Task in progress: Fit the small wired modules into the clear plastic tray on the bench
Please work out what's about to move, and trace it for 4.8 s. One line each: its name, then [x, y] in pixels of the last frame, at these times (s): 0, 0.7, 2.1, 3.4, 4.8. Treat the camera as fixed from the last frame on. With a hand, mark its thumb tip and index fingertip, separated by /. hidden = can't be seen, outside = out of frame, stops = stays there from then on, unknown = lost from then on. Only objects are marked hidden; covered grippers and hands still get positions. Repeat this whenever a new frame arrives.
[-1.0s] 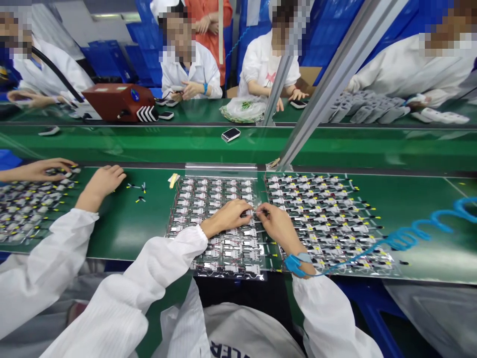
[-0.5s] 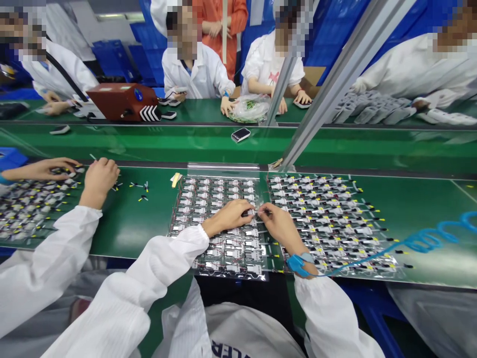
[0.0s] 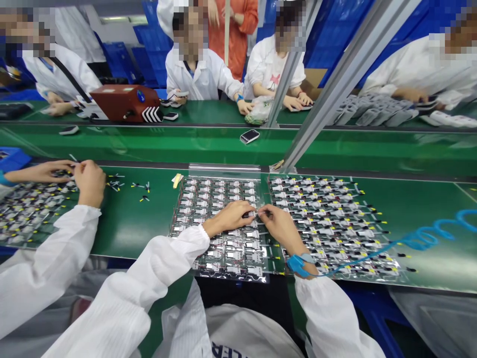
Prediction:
small black wired module with yellow tab: [259, 213] [259, 214] [262, 215] hidden [269, 223]
small black wired module with yellow tab: [148, 187] [148, 187] [148, 187] [194, 183] [278, 204]
left hand: [255, 217]/[255, 215] [254, 217]/[256, 214] [245, 215]/[248, 207] [198, 184]/[195, 187] [252, 229]/[255, 232]
right hand: [261, 213]/[257, 214] [260, 214]/[257, 216] [263, 213]/[261, 211] [261, 213]/[259, 211] [279, 205]/[275, 204]

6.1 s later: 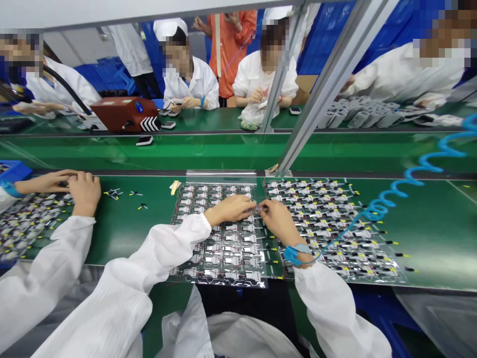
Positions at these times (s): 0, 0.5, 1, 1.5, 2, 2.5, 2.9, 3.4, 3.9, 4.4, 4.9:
small black wired module with yellow tab: [259, 206] [254, 206] [253, 206] [252, 207] [252, 207] [253, 207] [252, 208] [251, 207] [262, 215] stops
small black wired module with yellow tab: [135, 193] [135, 193] [135, 193] [135, 193] [135, 193] [135, 193] [135, 193] [135, 193] [132, 198] [149, 194] [250, 209]
left hand: [251, 213]/[251, 210] [249, 213]/[250, 210] [250, 214]/[252, 208] [251, 214]/[252, 209] [251, 213]/[252, 209] [251, 214]/[252, 209] [251, 214]/[252, 209] [249, 214]/[250, 210] [156, 196]/[157, 188] [148, 194]/[151, 194] [257, 200]/[252, 204]
right hand: [262, 209]/[258, 208] [257, 211]/[254, 209] [257, 210]/[254, 210] [256, 210]/[253, 210] [256, 211]/[254, 211] [256, 210]/[253, 210] [255, 210]/[253, 211] [257, 210]/[253, 209] [271, 219]/[270, 217] [266, 217]/[266, 217] [251, 211]/[256, 196]

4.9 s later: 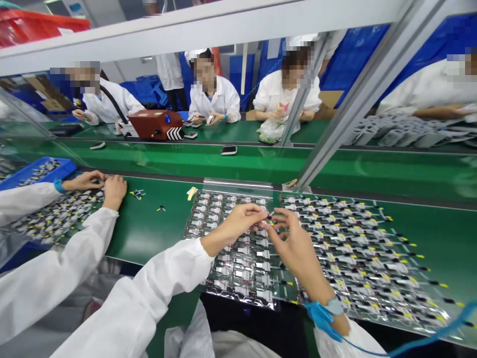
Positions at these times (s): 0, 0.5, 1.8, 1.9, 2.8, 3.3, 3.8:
small black wired module with yellow tab: [267, 222] [282, 215] [270, 214] [268, 213] stops
left hand: [274, 214]/[268, 217] [256, 214]/[266, 214] [262, 218]/[266, 212] stops
right hand: [267, 223]/[273, 209] [284, 218]/[280, 216] [274, 215]/[270, 215] [273, 214]/[269, 214] [269, 214]/[266, 215] stops

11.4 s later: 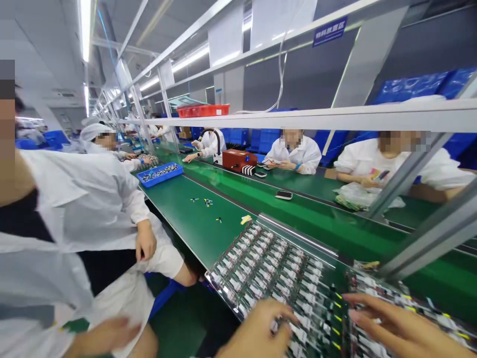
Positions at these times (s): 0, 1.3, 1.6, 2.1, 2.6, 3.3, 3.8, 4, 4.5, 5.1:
small black wired module with yellow tab: [206, 202] [218, 203] [220, 204] [296, 209] [329, 221] [334, 243] [332, 249] [331, 250] [321, 249] [319, 249]
left hand: [290, 328]/[298, 321] [218, 205]/[218, 204] [217, 206]/[217, 205] [313, 234]/[307, 236] [335, 243]/[331, 239] [307, 260]/[319, 270] [309, 262]/[317, 270] [315, 265]/[320, 266] [317, 266]/[321, 263] [319, 267]/[322, 263]

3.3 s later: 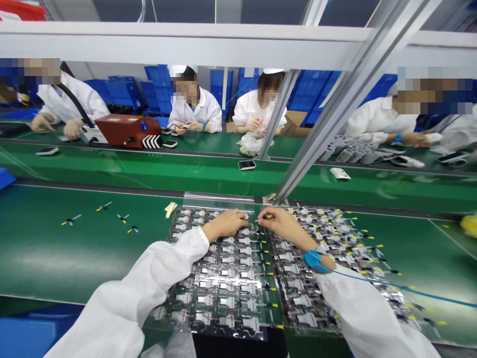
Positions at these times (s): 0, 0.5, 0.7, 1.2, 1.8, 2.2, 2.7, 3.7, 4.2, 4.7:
small black wired module with yellow tab: [261, 218] [258, 219] [258, 220] [250, 222] [248, 222] [248, 221] [248, 220] [245, 232] hidden hidden
left hand: [238, 226]/[248, 227] [240, 226]/[246, 228] [245, 227]/[248, 224] [246, 225]/[247, 220] [247, 225]/[248, 220] [247, 225]/[248, 220] [247, 225]/[247, 221] [250, 231]/[250, 229] [245, 229]/[246, 226] [178, 236]/[184, 230]
right hand: [259, 221]/[259, 221] [260, 220]/[256, 220] [259, 221]/[256, 221] [253, 222]/[249, 222] [253, 221]/[250, 224] [253, 222]/[250, 223] [252, 221]/[249, 223] [251, 223]/[252, 230] unknown

